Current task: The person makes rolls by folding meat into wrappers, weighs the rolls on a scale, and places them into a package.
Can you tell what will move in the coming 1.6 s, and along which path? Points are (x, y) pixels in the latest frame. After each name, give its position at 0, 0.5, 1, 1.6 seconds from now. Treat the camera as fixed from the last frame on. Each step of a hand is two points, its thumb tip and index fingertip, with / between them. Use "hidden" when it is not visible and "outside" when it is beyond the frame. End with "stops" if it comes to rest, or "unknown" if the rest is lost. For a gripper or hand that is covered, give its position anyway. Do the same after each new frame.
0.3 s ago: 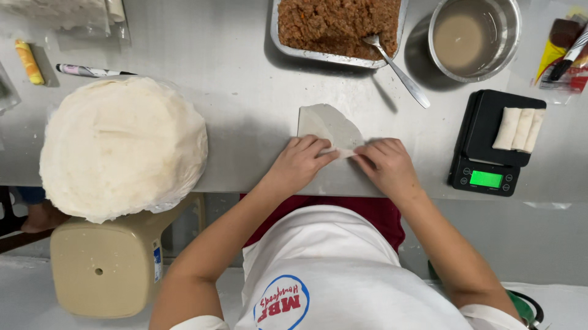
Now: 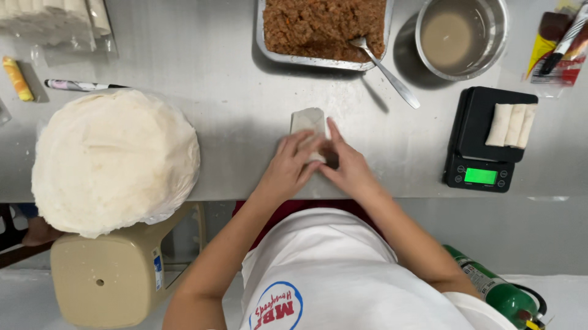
thin white wrapper with meat filling: (310, 134) (310, 130) (316, 163) (313, 155)
left hand: (313, 159)/(321, 140) (307, 158)/(315, 151) (317, 193)/(319, 184) (313, 171)/(307, 167)
right hand: (318, 165)/(327, 122) (445, 69)/(454, 50) (323, 179)/(310, 137) (318, 177)/(319, 164)

